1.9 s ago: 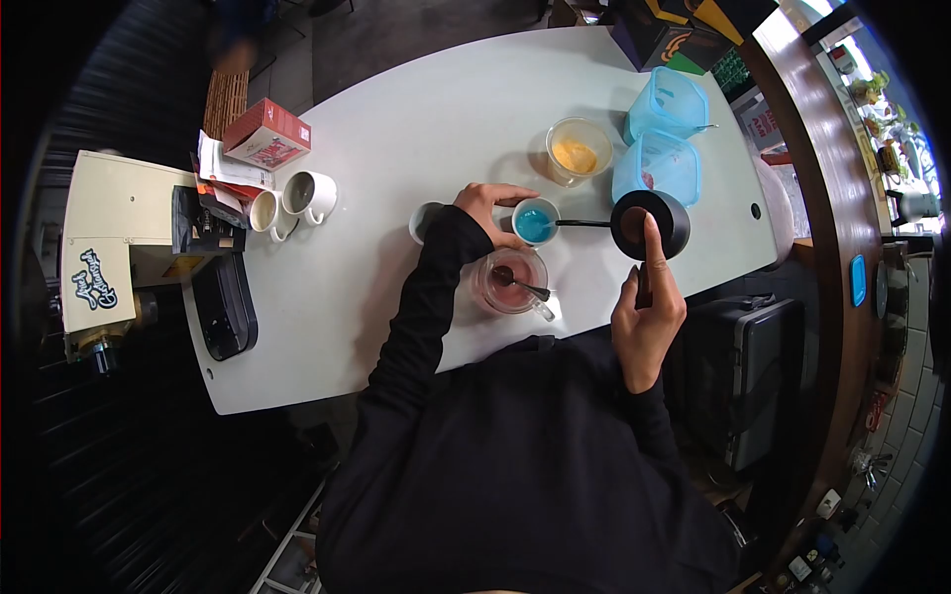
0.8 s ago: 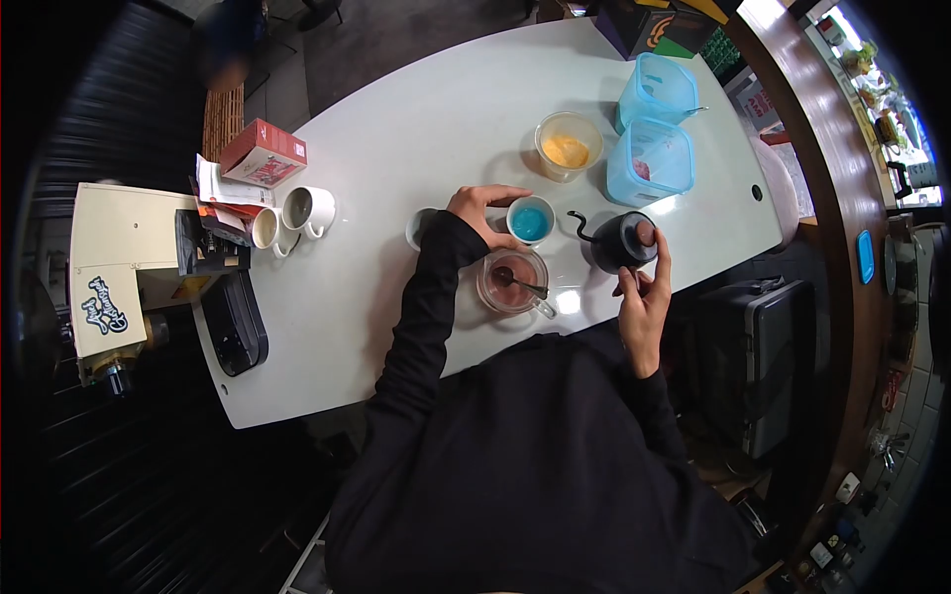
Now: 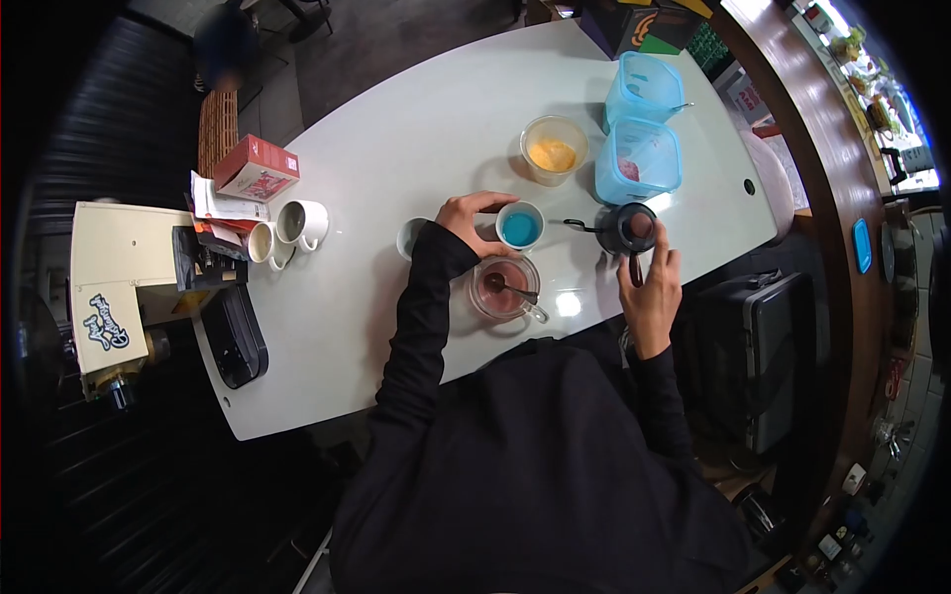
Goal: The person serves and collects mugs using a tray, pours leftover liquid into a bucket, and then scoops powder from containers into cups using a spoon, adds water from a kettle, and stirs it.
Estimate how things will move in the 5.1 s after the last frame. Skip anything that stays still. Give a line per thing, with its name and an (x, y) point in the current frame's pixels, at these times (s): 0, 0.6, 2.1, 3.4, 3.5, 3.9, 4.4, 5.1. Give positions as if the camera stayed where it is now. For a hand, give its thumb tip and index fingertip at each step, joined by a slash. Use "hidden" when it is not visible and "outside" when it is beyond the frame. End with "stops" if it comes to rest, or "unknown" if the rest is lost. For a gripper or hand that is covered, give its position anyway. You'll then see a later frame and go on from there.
dark metal spoon: (511, 288) (512, 288) (559, 231) (534, 221) (536, 223) (527, 231) (525, 222) (527, 214)
right hand: (634, 258)/(661, 222) (523, 294)/(547, 296) (600, 227)/(595, 224) (545, 225)/(542, 213) (548, 226)/(545, 214) (536, 232)/(534, 223) (533, 225)/(528, 218) (535, 220)/(530, 213)

